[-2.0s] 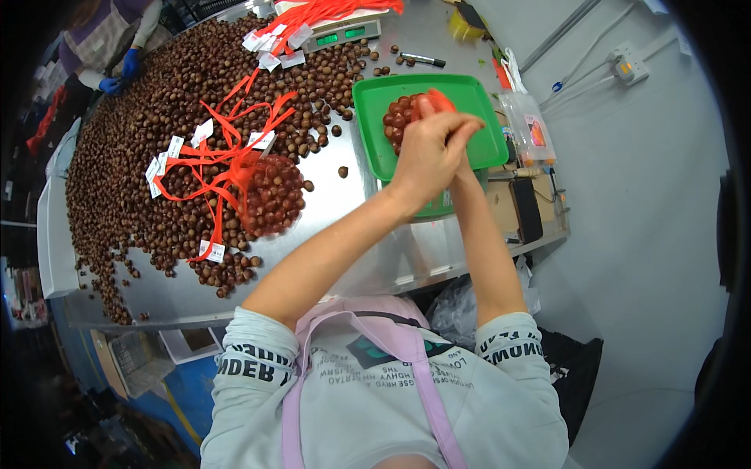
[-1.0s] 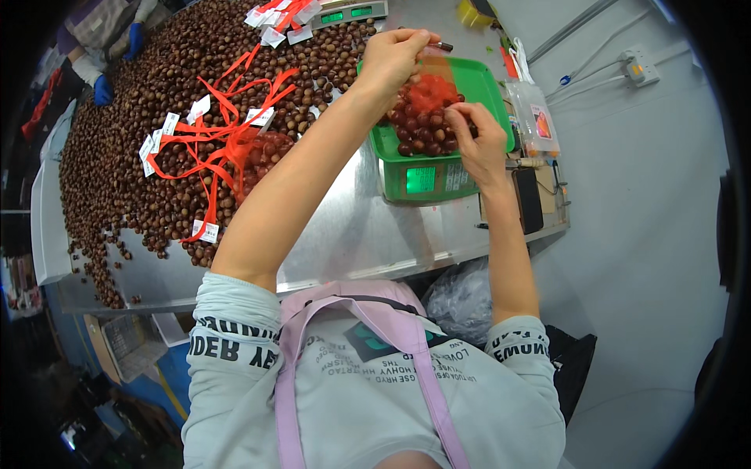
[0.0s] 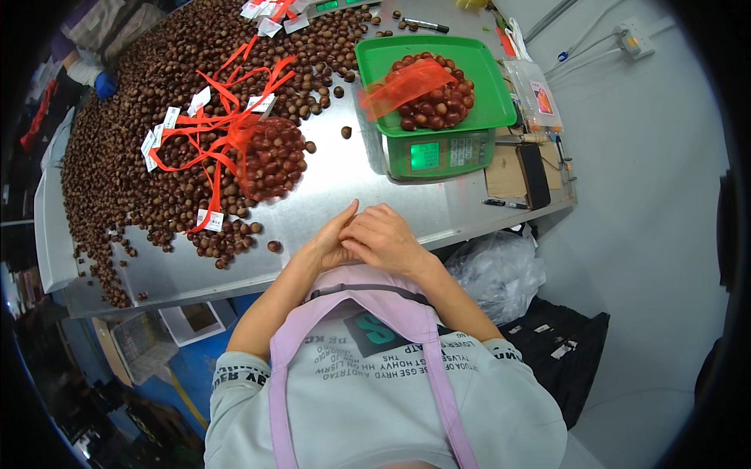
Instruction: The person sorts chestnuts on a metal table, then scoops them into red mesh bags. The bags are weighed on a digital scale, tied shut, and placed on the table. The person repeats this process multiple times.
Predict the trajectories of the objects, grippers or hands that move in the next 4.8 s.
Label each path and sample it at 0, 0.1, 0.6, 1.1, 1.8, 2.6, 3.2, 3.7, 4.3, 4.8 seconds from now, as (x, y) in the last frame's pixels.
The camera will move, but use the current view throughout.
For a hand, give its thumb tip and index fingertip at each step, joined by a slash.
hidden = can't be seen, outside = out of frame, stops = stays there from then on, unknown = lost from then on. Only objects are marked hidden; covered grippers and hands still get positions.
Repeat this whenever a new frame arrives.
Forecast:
red mesh bag of chestnuts: (429, 91) (429, 91) (429, 91) (426, 91) (440, 78) (328, 227) (318, 230) (321, 222) (327, 225) (328, 227)
left hand: (354, 199)/(380, 218) (343, 202)/(366, 217) (285, 223)/(285, 215) (267, 233)/(269, 230) (261, 237)/(265, 234) (290, 196)/(301, 182) (310, 217)/(312, 214) (293, 221)/(302, 226) (298, 232)/(298, 211) (277, 215)/(289, 210)
right hand: (349, 243)/(351, 236) (345, 247)/(344, 238) (374, 220)/(371, 215) (441, 110)/(455, 63) (493, 3)/(479, 10) (327, 181)/(327, 196) (308, 222)/(314, 202) (299, 240)/(302, 232) (320, 227)/(319, 224) (352, 197)/(342, 205)

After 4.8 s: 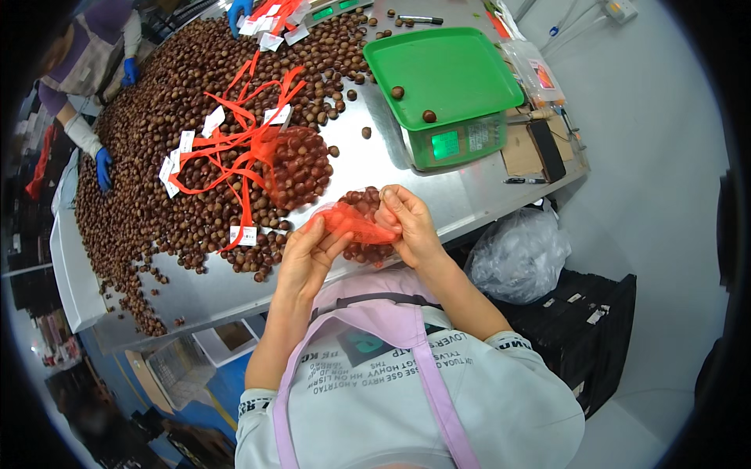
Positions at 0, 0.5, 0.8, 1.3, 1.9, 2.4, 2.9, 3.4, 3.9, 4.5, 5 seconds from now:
red mesh bag of chestnuts: (366, 224) (367, 224) (366, 224) (365, 224) (366, 226) (365, 227) (359, 223) (358, 228) (376, 237) (445, 84) (450, 70)
loose brown chestnut: (398, 93) (398, 93) (396, 92) (408, 165) hidden hidden hidden hidden hidden hidden hidden
left hand: (317, 218)/(328, 212) (318, 218)/(333, 217) (315, 214)/(330, 215) (337, 218)/(346, 209) (327, 219)/(333, 201) (345, 221)/(350, 216) (354, 208)/(374, 213) (352, 224)/(367, 220) (344, 207)/(362, 201) (316, 198)/(327, 195) (335, 197)/(345, 195)
right hand: (389, 191)/(380, 200) (420, 115)/(425, 107) (404, 89)/(405, 83) (395, 143)/(386, 153) (381, 213)/(377, 218) (412, 185)/(407, 195) (365, 240)/(360, 258) (362, 210)/(355, 210) (353, 224)/(354, 201) outside (467, 6)/(462, 20)

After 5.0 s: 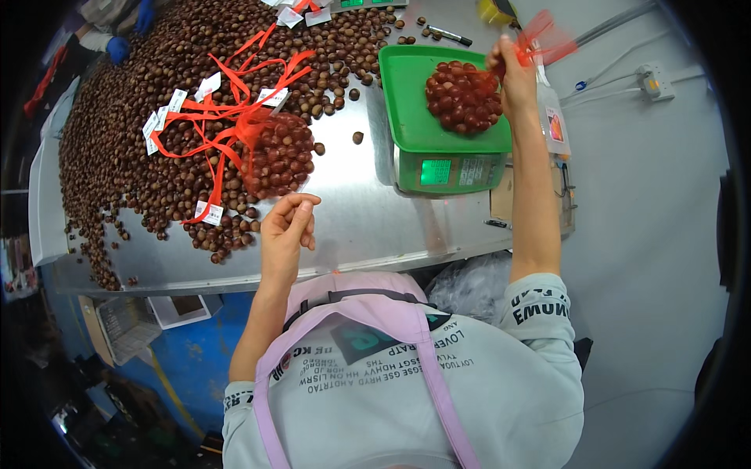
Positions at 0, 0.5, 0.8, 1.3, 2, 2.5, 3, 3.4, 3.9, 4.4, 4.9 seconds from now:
red mesh bag of chestnuts: (464, 97) (463, 98) (463, 98) (469, 100) (361, 201) (315, 230) (321, 226) (322, 220) (384, 211) (289, 216) (322, 217)
right hand: (503, 37)/(493, 50) (496, 127)/(517, 102) (500, 127)/(517, 109) (493, 49)/(486, 59) (388, 103)/(387, 132) (348, 227)/(344, 198) (359, 215)/(360, 215) (369, 209)/(371, 228) (287, 271)/(276, 265) (302, 211)/(291, 200) (328, 203)/(327, 194)

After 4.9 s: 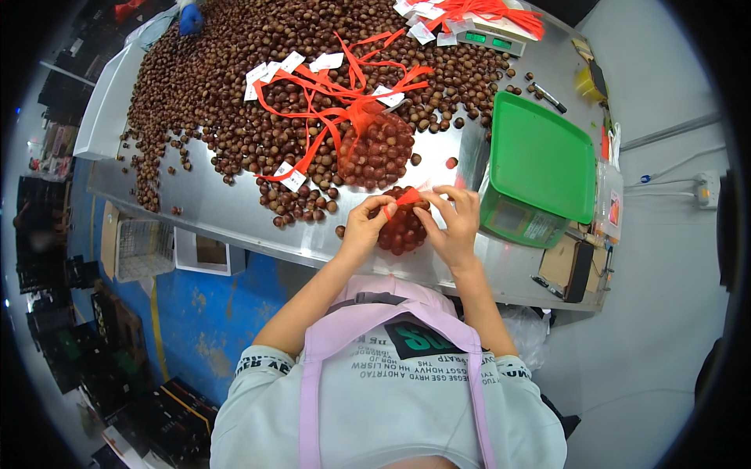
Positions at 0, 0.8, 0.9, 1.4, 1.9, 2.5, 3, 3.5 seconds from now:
red mesh bag of chestnuts: (401, 222) (409, 217) (406, 216) (412, 219) (412, 219) (414, 220) (410, 216) (422, 227)
left hand: (394, 206)/(396, 204) (402, 218)/(401, 213) (402, 219)/(401, 214) (420, 219)/(420, 216) (410, 214)/(413, 215) (402, 215)/(404, 216) (392, 199)/(395, 197) (404, 184)/(407, 175)
right hand: (419, 210)/(422, 202) (411, 221)/(416, 218) (409, 220)/(415, 217) (431, 215)/(426, 220) (416, 227)/(417, 232) (414, 236)/(421, 218) (381, 216)/(384, 212) (393, 215)/(406, 211)

